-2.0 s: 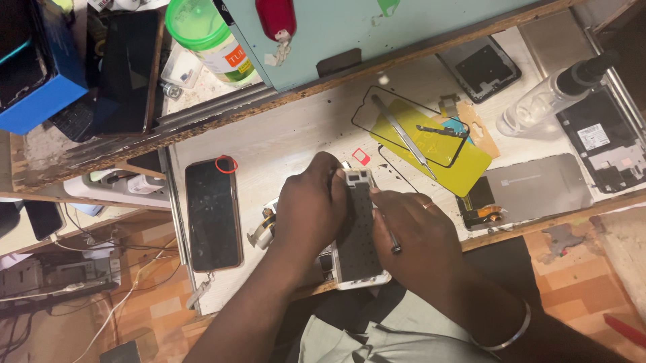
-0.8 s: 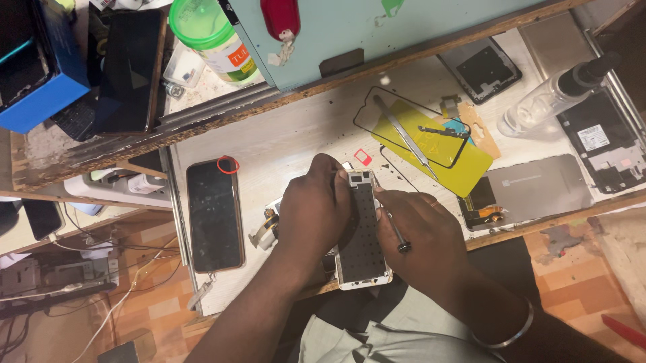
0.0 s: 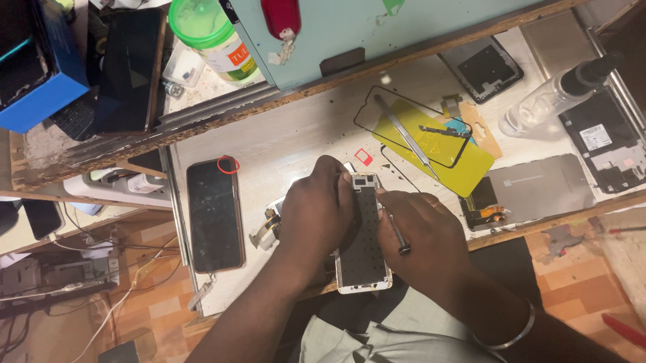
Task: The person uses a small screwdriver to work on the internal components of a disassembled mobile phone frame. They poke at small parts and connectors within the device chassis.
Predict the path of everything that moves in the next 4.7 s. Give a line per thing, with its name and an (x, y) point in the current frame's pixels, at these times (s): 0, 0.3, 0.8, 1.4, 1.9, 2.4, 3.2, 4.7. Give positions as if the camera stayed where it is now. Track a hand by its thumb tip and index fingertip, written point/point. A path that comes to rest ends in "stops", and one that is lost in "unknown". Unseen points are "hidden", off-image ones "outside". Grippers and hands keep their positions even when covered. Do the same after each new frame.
white phone frame with perforated metal plate: (362, 234) (360, 234) (363, 232) (364, 234) (363, 234) (360, 269) (339, 303) (358, 227)
small silver screwdriver: (394, 225) (394, 227) (391, 226) (394, 223) (394, 227) (386, 263) (390, 257) (396, 189)
left hand: (347, 174)/(338, 173) (347, 173)/(338, 173) (348, 175)/(341, 172) (347, 175)/(339, 174) (348, 173)/(340, 174) (345, 209)/(337, 205) (341, 239)/(338, 239) (333, 174)/(331, 165)
right hand: (384, 220)/(382, 195) (385, 224)/(381, 203) (382, 220)/(380, 198) (385, 220)/(381, 195) (385, 222)/(382, 200) (379, 253)/(375, 230) (369, 252)/(374, 243) (373, 188)/(378, 168)

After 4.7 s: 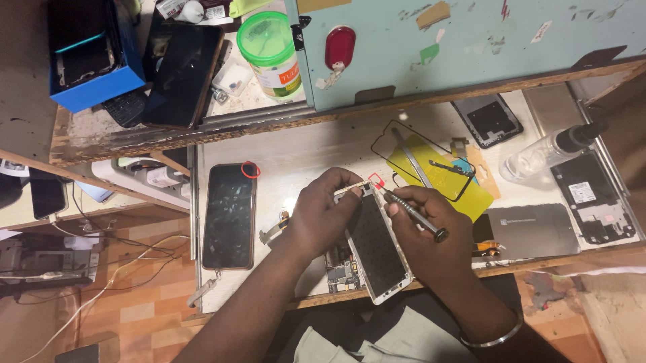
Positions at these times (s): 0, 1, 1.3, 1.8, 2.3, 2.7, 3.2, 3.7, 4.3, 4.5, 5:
white phone frame with perforated metal plate: (373, 243) (375, 244) (372, 244) (372, 233) (375, 237) (374, 236) (376, 238) (375, 243) (370, 245) (369, 238) (342, 247)
left hand: (358, 194)/(356, 186) (364, 188)/(361, 183) (362, 189)/(363, 190) (354, 182)/(354, 181) (362, 186)/(361, 182) (361, 187)/(359, 182) (358, 188)/(357, 188) (360, 189)/(361, 189) (365, 192)/(368, 188) (363, 211)/(370, 185) (358, 203)/(366, 201)

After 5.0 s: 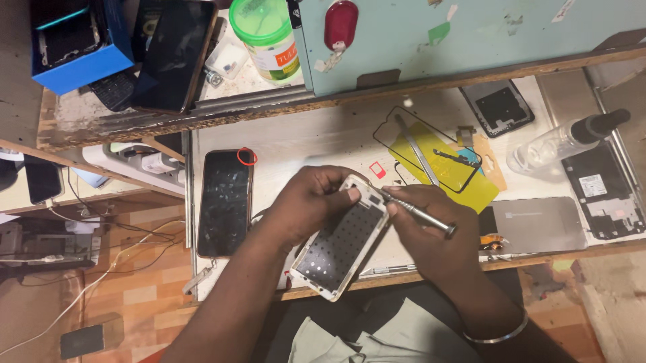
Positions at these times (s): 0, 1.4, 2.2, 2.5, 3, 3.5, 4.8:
white phone frame with perforated metal plate: (341, 239) (362, 235) (351, 193) (347, 195) (346, 195) (364, 237) (342, 238)
small silver screwdriver: (418, 213) (438, 200) (431, 218) (423, 218) (425, 216) (403, 224) (433, 212)
left hand: (359, 193)/(368, 192) (362, 195)/(362, 186) (322, 159)/(323, 142) (320, 158)/(322, 141) (319, 158)/(321, 143) (349, 190)/(345, 177) (350, 187)/(350, 162)
right hand: (392, 209)/(392, 191) (404, 192)/(403, 180) (403, 205)/(408, 186) (397, 207)/(399, 191) (396, 207)/(397, 189) (378, 217)/(378, 198) (401, 205)/(390, 194)

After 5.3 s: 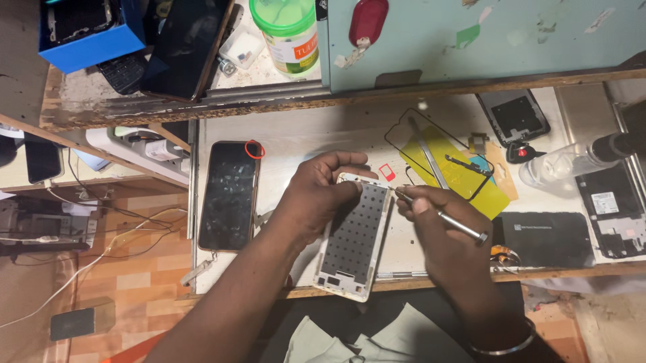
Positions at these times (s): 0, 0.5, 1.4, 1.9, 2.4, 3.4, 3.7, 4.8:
white phone frame with perforated metal plate: (355, 237) (358, 238) (352, 247) (348, 250) (347, 249) (354, 233) (351, 240) (347, 240)
small silver screwdriver: (446, 217) (428, 224) (407, 245) (412, 247) (411, 249) (408, 230) (404, 233) (410, 231)
left hand: (362, 187)/(367, 159) (365, 187)/(368, 163) (362, 189)/(374, 184) (363, 190)/(376, 184) (363, 190)/(375, 183) (364, 181)/(370, 176) (363, 186)/(374, 180) (365, 181)/(368, 182)
right hand: (419, 204)/(410, 192) (399, 211)/(398, 195) (388, 230)/(380, 208) (388, 227)/(383, 207) (392, 231)/(382, 208) (385, 219)/(387, 197) (384, 220)/(386, 199) (385, 223)/(390, 196)

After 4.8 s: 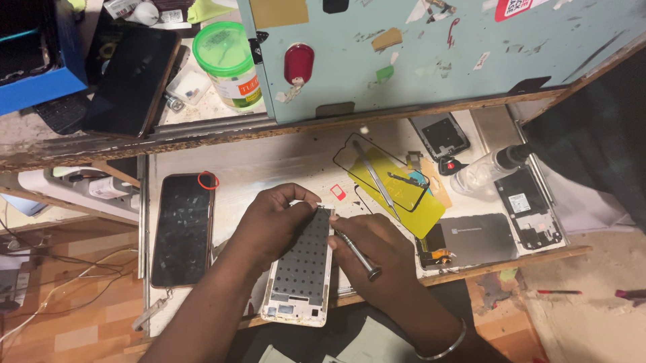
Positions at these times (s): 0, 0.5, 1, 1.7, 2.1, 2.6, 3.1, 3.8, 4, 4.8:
left hand: (314, 206)/(317, 207) (313, 206)/(316, 206) (314, 206)/(318, 207) (310, 217)/(316, 213) (313, 219)/(320, 210) (314, 214)/(320, 210) (314, 214)/(321, 210) (314, 217)/(316, 207) (314, 220)/(317, 209) (318, 218)/(331, 204)

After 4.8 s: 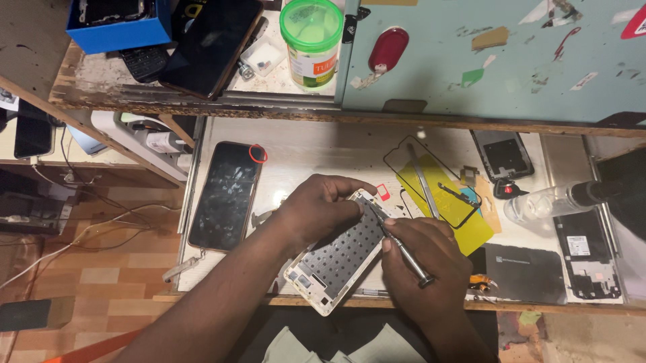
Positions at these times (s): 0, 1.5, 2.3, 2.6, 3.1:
white phone frame with perforated metal plate: (338, 252) (340, 249) (339, 246) (353, 233) (367, 247)
small silver screwdriver: (405, 252) (392, 226) (387, 221) (401, 213) (411, 217)
left hand: (364, 207)/(379, 197) (355, 198)/(367, 193) (361, 192)/(360, 191) (367, 179)/(364, 196) (382, 208)/(383, 222)
right hand: (389, 242)/(391, 222) (385, 226)/(397, 235) (385, 225)/(392, 234) (402, 218)/(405, 227) (393, 227)/(403, 212)

